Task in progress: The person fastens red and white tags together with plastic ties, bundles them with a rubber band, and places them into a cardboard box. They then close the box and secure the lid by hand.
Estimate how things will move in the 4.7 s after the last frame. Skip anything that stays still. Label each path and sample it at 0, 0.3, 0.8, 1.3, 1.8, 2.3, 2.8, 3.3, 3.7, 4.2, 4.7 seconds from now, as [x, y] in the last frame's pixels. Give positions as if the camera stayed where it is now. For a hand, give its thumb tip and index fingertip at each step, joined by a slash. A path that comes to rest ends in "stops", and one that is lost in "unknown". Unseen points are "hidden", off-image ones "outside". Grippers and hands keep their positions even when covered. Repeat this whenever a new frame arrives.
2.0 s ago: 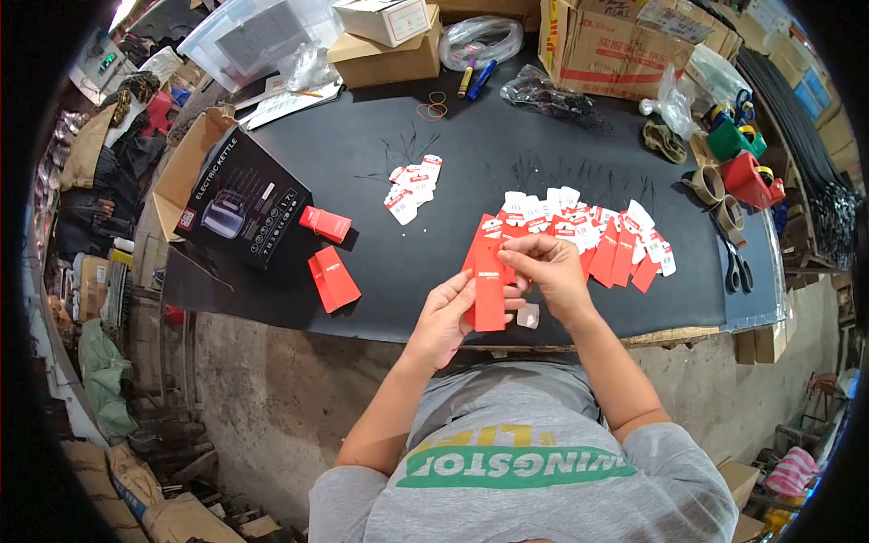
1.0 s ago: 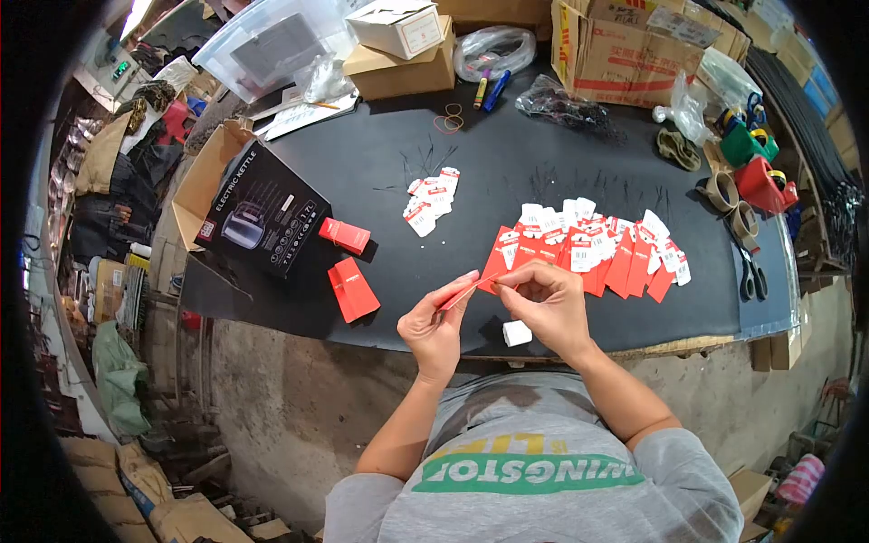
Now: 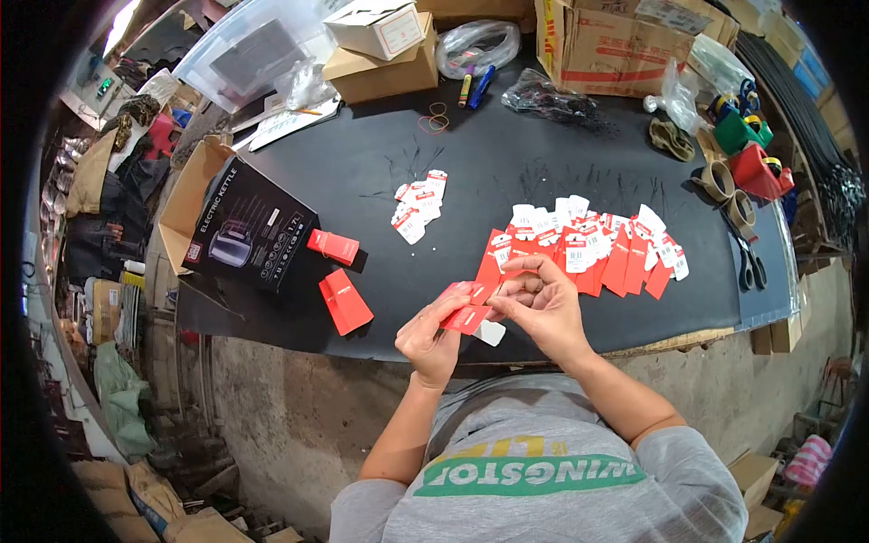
small bunch of red tags: [464, 316] [461, 319] [473, 327] [496, 313] [492, 268] [446, 287] [381, 288] [361, 287] [374, 297] [415, 321] [474, 298]
red card tag: [470, 292] [465, 287] [476, 290] [497, 288] [524, 298] hidden hidden hidden hidden hidden hidden
red card tag: hidden hidden hidden hidden hidden hidden hidden hidden hidden [419, 292] [499, 308]
white tag with tie: [490, 333] [488, 331] [489, 356] [487, 334] [526, 277] hidden hidden hidden hidden hidden hidden
white tag with tie: hidden hidden hidden hidden hidden hidden hidden [369, 305] [394, 328] [459, 292] [512, 262]
left hand: [460, 304]/[463, 293] [456, 304]/[458, 293] [467, 308]/[468, 296] [484, 300]/[490, 287] [509, 276]/[510, 268] [446, 289]/[460, 280] [387, 286]/[388, 276] [368, 287]/[360, 289] [378, 296]/[375, 296] [407, 306]/[403, 299] [496, 304]/[493, 291]
right hand: [498, 298]/[502, 270] [508, 304]/[506, 294] [500, 306]/[496, 305] [525, 287]/[515, 283] [546, 178]/[546, 183] [412, 186]/[411, 177] [360, 198]/[364, 191] [372, 252]/[356, 229] [387, 281]/[373, 260] [439, 284]/[426, 280] [521, 182]/[521, 186]

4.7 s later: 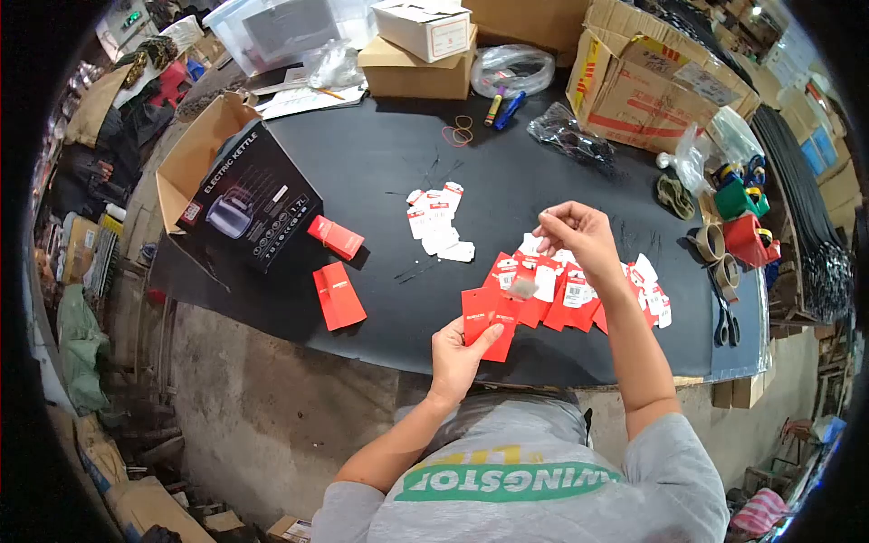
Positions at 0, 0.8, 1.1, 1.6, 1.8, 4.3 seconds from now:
small bunch of red tags: [478, 316] [468, 317] [467, 311] [473, 315] [467, 302] hidden
red card tag: [501, 330] [488, 302] [493, 305] [494, 296] [500, 297] [500, 286]
white tag with tie: [521, 288] [510, 258] [517, 262] [520, 255] [523, 259] [575, 266]
left hand: [499, 325]/[497, 313] [479, 314]/[489, 310] [487, 310]/[490, 307] [483, 310]/[494, 308] [482, 307]/[485, 299] [477, 308]/[471, 273]
right hand: [546, 214]/[542, 218] [532, 198]/[530, 201] [532, 200]/[531, 202] [531, 201]/[531, 204] [535, 207]/[537, 204] [473, 283]/[453, 275]

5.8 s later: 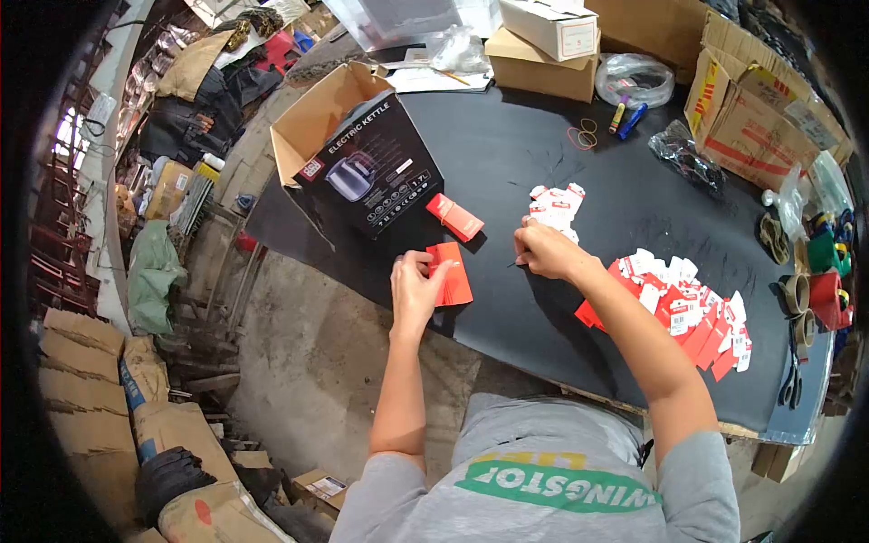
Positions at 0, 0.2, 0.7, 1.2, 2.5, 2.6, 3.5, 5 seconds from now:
stack of red tags: [451, 274] [457, 272] [472, 283] [467, 290] [464, 296] [465, 297] [452, 298] [493, 295]
white tag with tie: [562, 251] [562, 251] [562, 251] [562, 251] [562, 251] [562, 251] [562, 253] [556, 308]
left hand: [445, 262]/[427, 259] [460, 262]/[437, 259] [475, 274]/[468, 260] [469, 284]/[459, 266] [441, 272]/[477, 263] [439, 273]/[476, 263] [449, 281]/[462, 267] [514, 290]/[510, 274]
right hand: [527, 260]/[526, 254] [528, 258]/[526, 254] [508, 289]/[511, 245] [476, 321]/[476, 276] [489, 335]/[470, 290] [489, 335]/[468, 290] [531, 279]/[524, 275] [550, 278]/[546, 266]

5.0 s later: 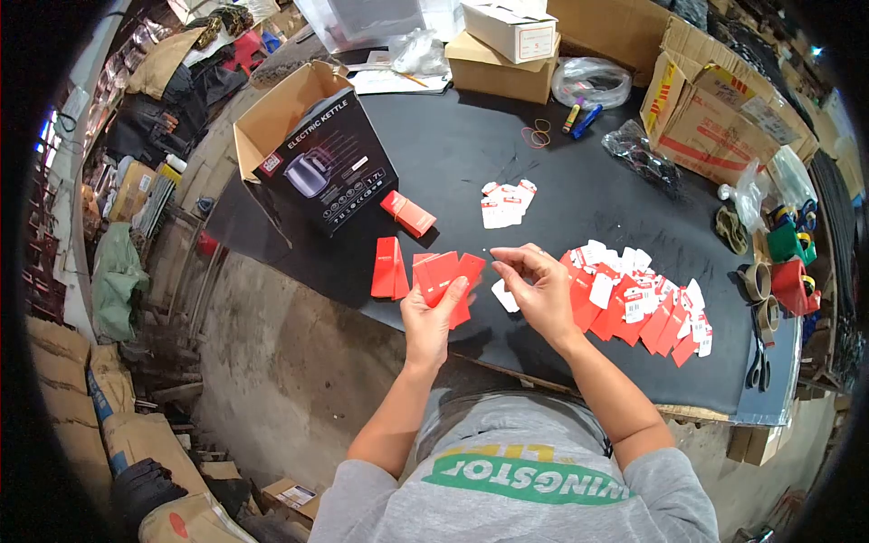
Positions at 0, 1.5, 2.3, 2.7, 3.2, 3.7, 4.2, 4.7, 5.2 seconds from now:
stack of red tags: [444, 284] [542, 312] [482, 301] [466, 273] [485, 267] [468, 261] [465, 257] [486, 252] [563, 287]
white tag with tie: [506, 295] [582, 309] hidden hidden hidden hidden hidden hidden hidden
white tag with tie: hidden hidden hidden [502, 176] [479, 135] [504, 274] [500, 301] [565, 301] [614, 299]
left hand: [465, 279]/[461, 264] [566, 310]/[562, 298] [492, 286]/[501, 282] [461, 258]/[481, 256] [490, 254]/[501, 250] [489, 256]/[489, 243] [488, 254]/[487, 242] [494, 251]/[494, 241] [586, 304]/[584, 293]
right hand: [500, 267]/[496, 255] [613, 216]/[611, 225] [483, 153]/[491, 141] [471, 118]/[478, 121] [498, 77]/[490, 78] [510, 230]/[508, 227] [512, 254]/[515, 254] [527, 238]/[516, 225] [634, 212]/[631, 222]

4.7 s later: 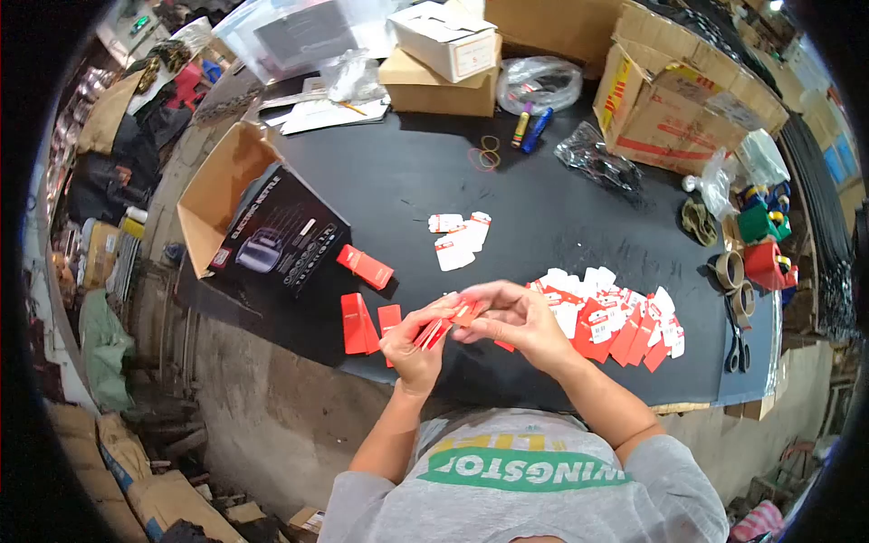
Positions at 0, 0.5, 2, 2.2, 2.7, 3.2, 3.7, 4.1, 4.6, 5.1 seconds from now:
stack of red tags: [441, 326] [524, 330] [411, 321] [398, 310] [401, 310] [431, 310] [450, 347] [437, 340] [411, 325] [374, 314]
white tag with tie: [525, 357] [575, 341] hidden hidden hidden hidden hidden hidden hidden hidden
white tag with tie: hidden hidden [402, 196] [391, 220] [434, 317] [453, 329] [523, 310] hidden hidden hidden
white tag with tie: hidden hidden hidden hidden hidden hidden hidden hidden [421, 216] [421, 252]
left hand: [451, 316]/[449, 309] [548, 345]/[546, 332] [428, 310]/[427, 305] [414, 303]/[410, 298] [413, 306]/[406, 297] [431, 309]/[429, 295] [468, 344]/[468, 336] [443, 331]/[452, 326] [417, 315]/[423, 309] [383, 303]/[382, 298]
right hand: [478, 315]/[467, 297] [592, 248]/[588, 258] [408, 163]/[406, 162] [412, 217]/[413, 217] [423, 298]/[422, 291] [456, 272]/[451, 282] [520, 232]/[533, 224] [420, 216]/[424, 210] [405, 164]/[402, 162] [384, 190]/[379, 186]

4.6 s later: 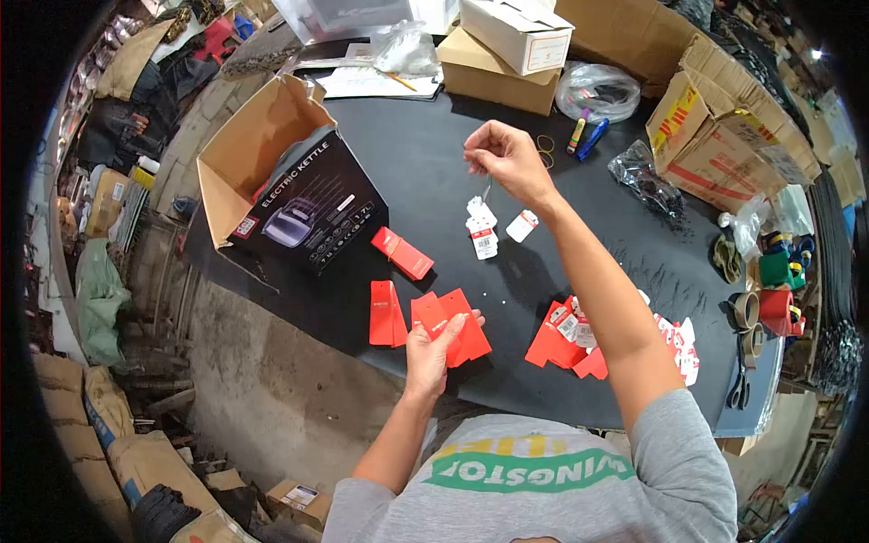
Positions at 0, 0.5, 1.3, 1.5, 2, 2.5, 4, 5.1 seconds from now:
stack of red tags: [452, 326] [414, 309] [453, 319] [473, 318] [476, 340] [490, 350] [465, 311] [476, 361]
white tag with tie: [481, 212] [478, 252] [473, 323] [481, 333] [528, 297] stops
left hand: [461, 316]/[466, 310] [426, 299]/[424, 294] [457, 306]/[459, 291] [483, 314]/[483, 298] [501, 342]/[497, 331] [489, 337]/[502, 323] [466, 297]/[468, 286] [477, 350]/[486, 343]
right hand: [470, 153]/[467, 150] [459, 180]/[453, 175] [481, 287]/[470, 287] [512, 268]/[508, 275] [546, 237]/[557, 238] [505, 164]/[513, 161] [491, 281]/[485, 283] [475, 168]/[479, 164]

